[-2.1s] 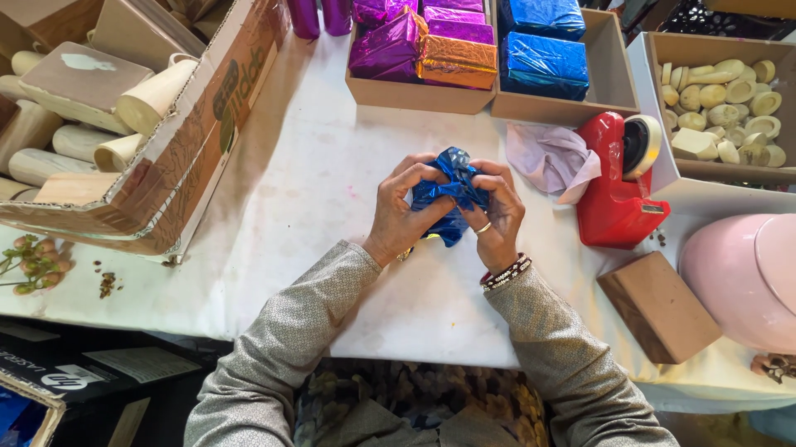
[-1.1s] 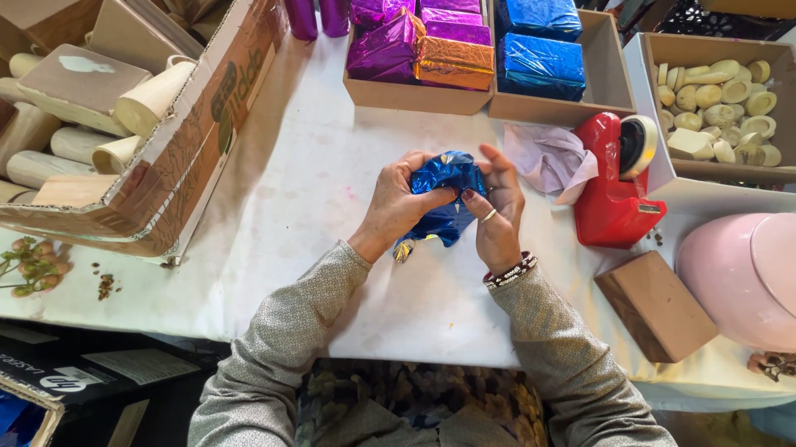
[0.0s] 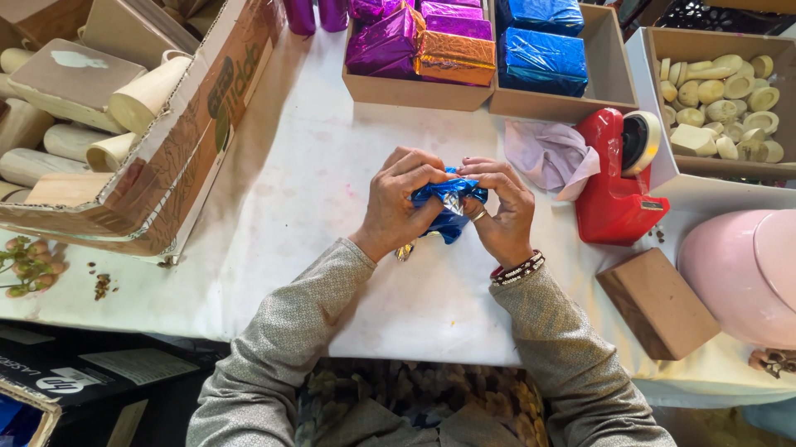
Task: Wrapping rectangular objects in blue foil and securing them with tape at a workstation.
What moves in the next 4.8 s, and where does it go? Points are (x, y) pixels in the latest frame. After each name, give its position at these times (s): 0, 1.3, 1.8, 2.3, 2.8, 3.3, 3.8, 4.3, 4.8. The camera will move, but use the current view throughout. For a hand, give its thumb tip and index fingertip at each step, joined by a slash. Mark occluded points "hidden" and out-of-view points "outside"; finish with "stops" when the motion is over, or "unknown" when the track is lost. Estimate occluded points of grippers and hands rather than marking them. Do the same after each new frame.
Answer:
left hand: (435, 195)/(445, 180) (439, 195)/(458, 190) (430, 203)/(449, 197) (436, 192)/(441, 172) (441, 192)/(452, 164) (445, 195)/(442, 173) (455, 191)/(432, 150) (450, 193)/(449, 179) (452, 194)/(431, 162)
right hand: (453, 202)/(468, 185) (458, 188)/(467, 178) (461, 181)/(466, 174) (463, 194)/(467, 171) (458, 195)/(486, 149) (462, 197)/(491, 146) (472, 213)/(500, 161) (458, 200)/(473, 165) (454, 205)/(474, 166)

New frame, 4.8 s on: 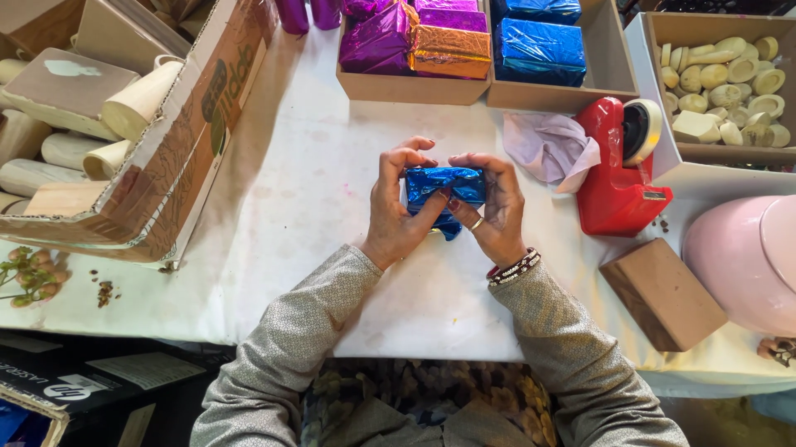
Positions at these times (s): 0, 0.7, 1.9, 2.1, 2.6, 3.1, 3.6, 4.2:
block wrapped in blue foil: (444, 192) (455, 197) (462, 199) (463, 199) (457, 195) (444, 193) (442, 195) (444, 203)
left hand: (445, 192)/(423, 160) (444, 199)/(446, 196) (451, 199)/(447, 184) (447, 196)/(445, 186) (442, 173)/(435, 157) (433, 200)/(430, 148) (445, 191)/(437, 169) (444, 194)/(440, 186)
right hand: (448, 203)/(466, 164) (452, 209)/(479, 154) (440, 208)/(466, 155) (440, 207)/(464, 156) (441, 209)/(458, 160) (447, 205)/(466, 156) (463, 200)/(472, 153) (458, 195)/(463, 184)

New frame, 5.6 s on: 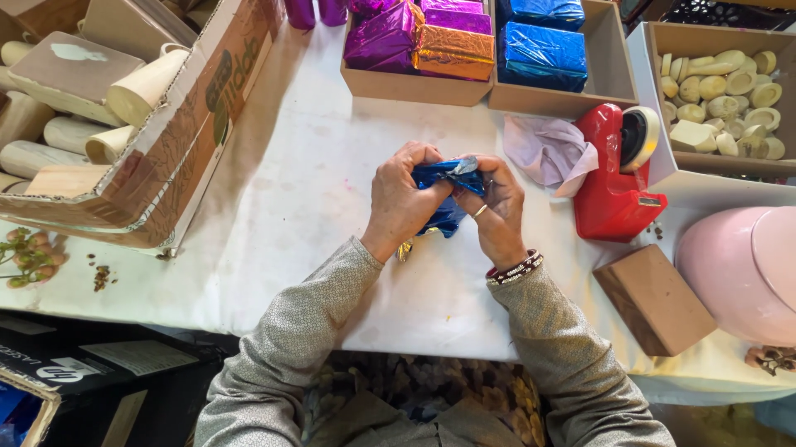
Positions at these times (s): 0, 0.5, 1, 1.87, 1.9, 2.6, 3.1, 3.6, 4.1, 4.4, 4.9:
left hand: (447, 180)/(438, 168) (435, 184)/(435, 167) (433, 184)/(437, 176) (434, 200)/(444, 182) (435, 199)/(444, 182) (433, 186)/(448, 179) (437, 190)/(455, 186) (449, 201)/(456, 185) (449, 180)/(429, 131) (451, 186)/(428, 129) (454, 188)/(426, 135)
right hand: (457, 192)/(466, 165) (458, 189)/(467, 166) (450, 196)/(460, 178) (444, 197)/(460, 184) (444, 196)/(460, 184) (450, 190)/(457, 176) (465, 183)/(470, 179) (470, 182)/(480, 156) (461, 184)/(473, 154) (462, 184)/(474, 151) (463, 184)/(479, 141)

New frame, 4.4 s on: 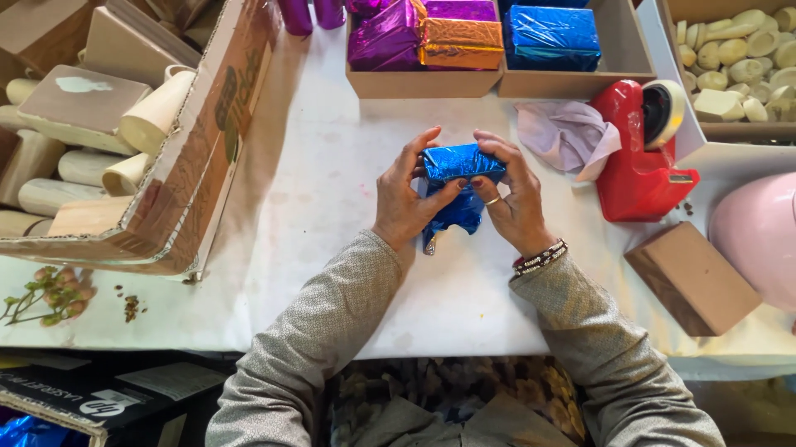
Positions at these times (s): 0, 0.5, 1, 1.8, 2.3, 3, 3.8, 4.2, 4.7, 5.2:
left hand: (462, 183)/(434, 127) (465, 185)/(432, 133) (465, 185)/(430, 136) (465, 184)/(431, 138) stops
right hand: (474, 180)/(483, 145) (474, 180)/(487, 134) (476, 180)/(492, 130) (697, 161)/(698, 164) (691, 164)/(688, 167) (711, 161)/(710, 162) (694, 190)/(707, 188) (691, 187)/(714, 189) (530, 202)/(549, 193) (481, 184)/(499, 183)

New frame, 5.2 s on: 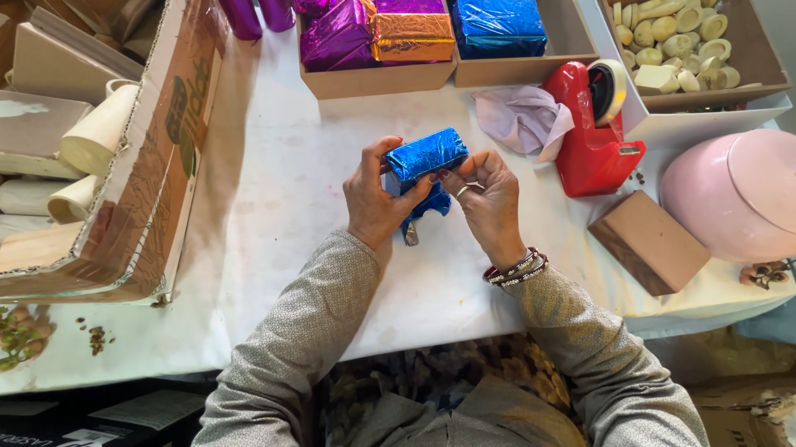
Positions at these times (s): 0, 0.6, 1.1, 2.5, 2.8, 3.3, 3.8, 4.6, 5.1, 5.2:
block wrapped in blue foil: (424, 168) (418, 166) (395, 164) (456, 123) (456, 129) (438, 173) (426, 173) stops
left hand: (432, 176)/(394, 140) (425, 164)/(387, 134) (374, 135)/(337, 119) (416, 182)/(377, 130) (434, 191)/(393, 129) (418, 199)/(425, 163) (427, 200)/(408, 184) (431, 173)/(416, 154) (418, 198)/(406, 182) (412, 175)/(400, 166)
right hand: (444, 175)/(461, 172) (442, 163)/(461, 161) (452, 150)/(452, 154) (491, 134)/(472, 120) (489, 145)/(479, 126) (458, 185)/(455, 143) (441, 195)/(450, 147) (426, 203)/(439, 155) stops

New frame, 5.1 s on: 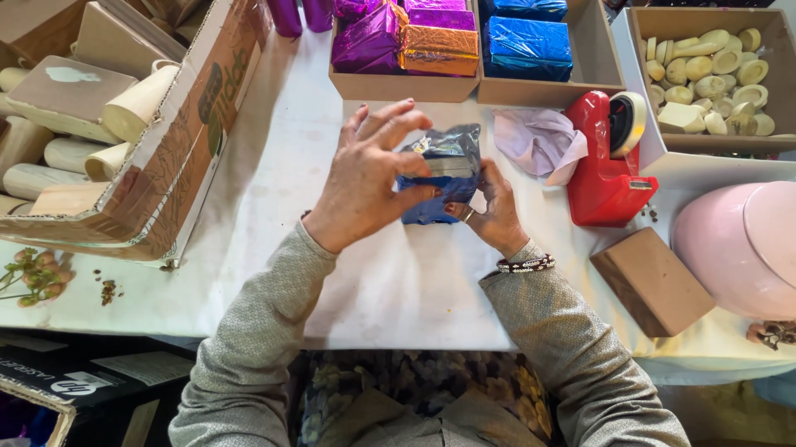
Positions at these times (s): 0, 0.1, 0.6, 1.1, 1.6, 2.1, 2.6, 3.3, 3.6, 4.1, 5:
left hand: (432, 200)/(422, 183) (429, 176)/(418, 166) (415, 155)/(374, 156) (421, 106)/(402, 115) (429, 243)/(409, 122) (434, 176)/(428, 129) (428, 209)/(397, 152) (433, 155)/(443, 133) (446, 108)/(441, 100) (460, 143)/(471, 144) (435, 197)/(424, 152)

